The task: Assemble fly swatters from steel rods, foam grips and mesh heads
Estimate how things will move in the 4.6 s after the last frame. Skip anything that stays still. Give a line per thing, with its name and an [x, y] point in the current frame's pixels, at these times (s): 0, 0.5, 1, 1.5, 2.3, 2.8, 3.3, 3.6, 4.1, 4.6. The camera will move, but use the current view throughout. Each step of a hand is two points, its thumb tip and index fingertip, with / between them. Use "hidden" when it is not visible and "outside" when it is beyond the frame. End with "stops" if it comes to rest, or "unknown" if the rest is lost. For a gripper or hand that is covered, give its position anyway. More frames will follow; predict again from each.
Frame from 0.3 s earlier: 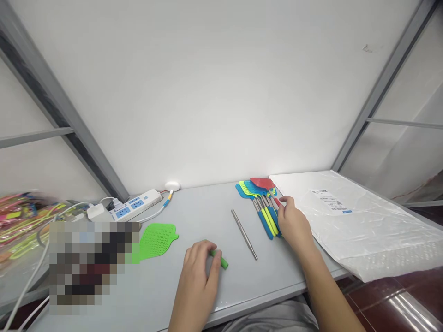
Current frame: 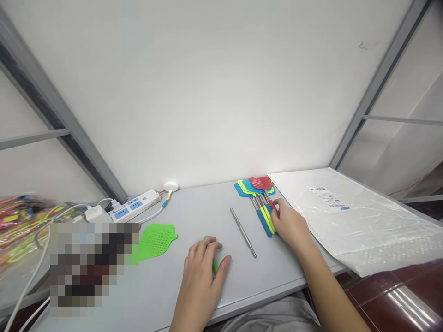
green foam grip: [215, 264] [214, 258] [217, 260] [216, 261] [153, 283] [149, 278] [188, 267] [186, 280] [174, 299] [171, 293]
telescopic steel rod: [244, 232] [244, 232] [244, 232] [231, 236] [216, 258] [206, 280] [220, 272] [216, 280] [191, 299] [176, 286]
left hand: [225, 256]/[224, 250] [227, 257]/[226, 251] [224, 258]/[224, 245] [218, 265]/[221, 241] [147, 264]/[157, 269] [154, 267]/[164, 264] [194, 258]/[210, 257] [121, 275]/[146, 254] [136, 274]/[183, 259] [186, 285]/[194, 287]
right hand: [276, 209]/[274, 205] [273, 208]/[271, 205] [274, 221]/[271, 216] [241, 243]/[243, 241] [236, 261]/[240, 261] [231, 279]/[231, 279] [234, 272]/[228, 268] [229, 281]/[227, 279] [212, 296]/[213, 295] [191, 288]/[200, 282]

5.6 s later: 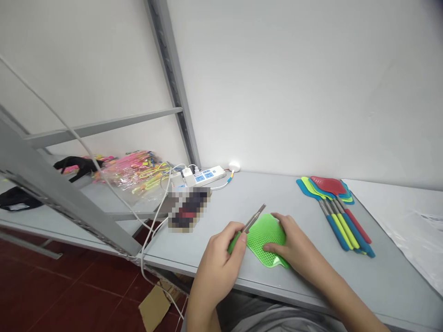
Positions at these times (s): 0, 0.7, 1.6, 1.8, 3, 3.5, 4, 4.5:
green foam grip: [233, 244] [300, 244] hidden hidden hidden hidden hidden hidden
telescopic steel rod: [253, 219] [316, 239] [323, 246] [324, 247] [338, 256] [335, 255] [347, 262] [349, 268]
green mesh swatter head: [267, 239] [390, 228] [414, 251] [418, 253] outside [413, 242] [437, 259] [434, 251]
left hand: [246, 235]/[250, 238] [302, 248]/[309, 239] [302, 253]/[315, 241] [302, 254]/[314, 242] [306, 258]/[323, 253] [317, 262]/[321, 257] [328, 272]/[331, 267] [331, 275]/[333, 290]
right hand: [268, 241]/[271, 214] [388, 237]/[377, 235] [396, 253]/[389, 257] [397, 254]/[391, 260] [382, 254]/[352, 241] [389, 254]/[362, 253] [409, 262]/[365, 235] [389, 252]/[359, 235]

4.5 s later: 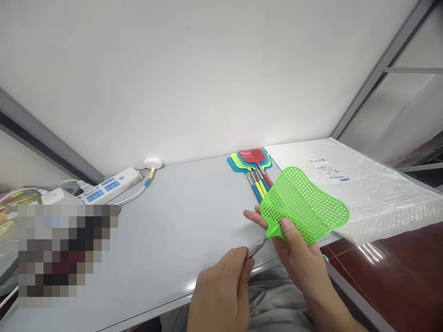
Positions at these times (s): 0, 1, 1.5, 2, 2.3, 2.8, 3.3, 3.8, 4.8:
green foam grip: hidden [163, 283] [198, 244] [177, 320] outside outside [73, 319] outside [25, 302]
telescopic steel rod: [255, 248] [260, 233] [278, 229] [257, 238] [249, 237] [238, 244] [258, 233] [263, 227] [267, 215]
green mesh swatter head: [303, 206] [336, 190] [383, 213] [310, 186] [341, 184] hidden hidden hidden [424, 163]
left hand: [244, 261]/[248, 274] [221, 253]/[225, 255] [233, 266]/[247, 258] [237, 255]/[244, 282] [180, 266]/[178, 303] [108, 284]/[135, 311] [156, 258]/[184, 282] [114, 272]/[148, 295] [94, 262]/[105, 264]
right hand: [279, 219]/[260, 211] [302, 205]/[287, 211] [254, 230]/[246, 237] [243, 246]/[235, 258] [279, 215]/[274, 222] [307, 200]/[304, 209] [275, 214]/[268, 223] [317, 194]/[320, 198] [340, 180]/[331, 190]

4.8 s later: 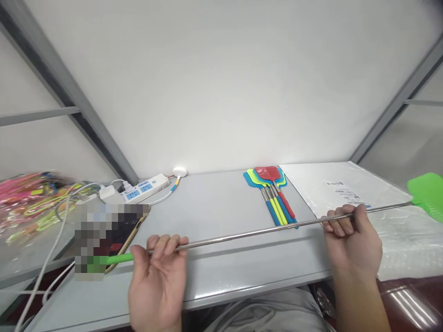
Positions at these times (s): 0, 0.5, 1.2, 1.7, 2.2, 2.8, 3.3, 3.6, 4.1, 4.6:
green foam grip: [111, 261] [117, 253] [165, 256] [197, 244] [192, 262] [246, 261] [205, 263] [216, 260] [240, 262] [264, 264]
telescopic steel rod: [284, 228] [280, 228] [292, 241] [302, 229] [303, 237] [303, 224] [268, 237] [260, 243] [270, 246] [266, 213]
green mesh swatter head: [429, 194] [433, 196] [405, 219] [392, 209] [384, 215] [358, 183] [333, 204] [318, 219] [321, 216] [274, 177]
left hand: [139, 246]/[149, 249] [134, 247]/[132, 260] [189, 245]/[204, 262] [157, 252]/[179, 240] [169, 245]/[185, 248] [252, 261]/[254, 260] [210, 260]/[212, 262] [224, 258]/[225, 261] [247, 259]/[248, 261] [268, 225]/[263, 244]
right hand: [358, 204]/[349, 213] [367, 207]/[356, 216] [320, 233]/[302, 236] [331, 219]/[316, 229] [328, 224]/[314, 237] [287, 231]/[267, 232] [338, 208]/[317, 207] [311, 221]/[312, 229] [300, 223]/[296, 236] [306, 224]/[307, 207]

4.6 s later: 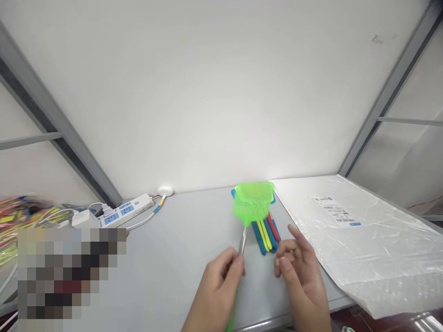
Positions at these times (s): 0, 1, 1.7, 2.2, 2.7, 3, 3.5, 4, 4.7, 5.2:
red fly swatter: [269, 214] [269, 214] [243, 213] [205, 202] [213, 198] stops
green foam grip: [233, 309] [261, 234] hidden hidden hidden hidden [188, 198] stops
telescopic steel rod: [243, 242] [256, 205] [234, 207] [225, 201] [216, 197] [212, 194] [207, 197] stops
green mesh swatter head: [252, 201] [253, 188] [250, 200] [226, 195] stops
bunch of blue and yellow fly swatters: [262, 224] [262, 224] [237, 218] [203, 209] [207, 204] [208, 200] [199, 198] stops
left hand: [244, 256]/[240, 279] [266, 202]/[254, 207] [243, 223]/[233, 214] [209, 213]/[209, 202] [214, 210]/[213, 195] [215, 203]/[210, 191] [209, 219]/[215, 213] [212, 218]/[215, 214] [190, 204]/[192, 199] [188, 203]/[191, 201]
right hand: [284, 254]/[288, 233] [267, 249]/[273, 228] [218, 289]/[219, 252] [205, 249]/[206, 239] [208, 245]/[205, 234] [209, 244]/[204, 233] [212, 248]/[204, 229] stops

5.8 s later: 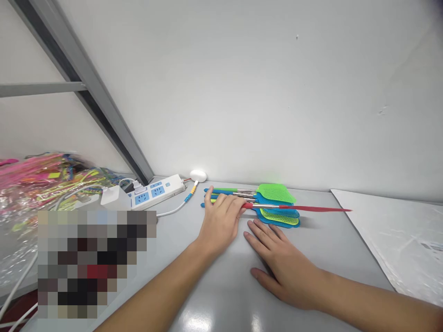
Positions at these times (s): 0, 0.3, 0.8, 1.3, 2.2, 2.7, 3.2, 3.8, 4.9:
red fly swatter: [287, 207] [292, 207] [323, 229] [265, 232] [267, 247] [257, 258] [259, 263] [252, 274] [250, 270]
left hand: [240, 207]/[246, 204] [243, 212]/[249, 208] [277, 258]/[276, 260] [230, 213]/[237, 227] [244, 230]/[235, 227] [236, 214]/[225, 214] [227, 225]/[223, 222] [228, 226]/[221, 226] [221, 225]/[211, 231]
right hand: [256, 272]/[243, 237] [257, 272]/[244, 239] [288, 242]/[275, 237] [273, 241]/[269, 272] [268, 247]/[281, 276] [261, 264]/[279, 294] [287, 271]/[279, 284] [258, 282]/[266, 311] [260, 279]/[270, 298]

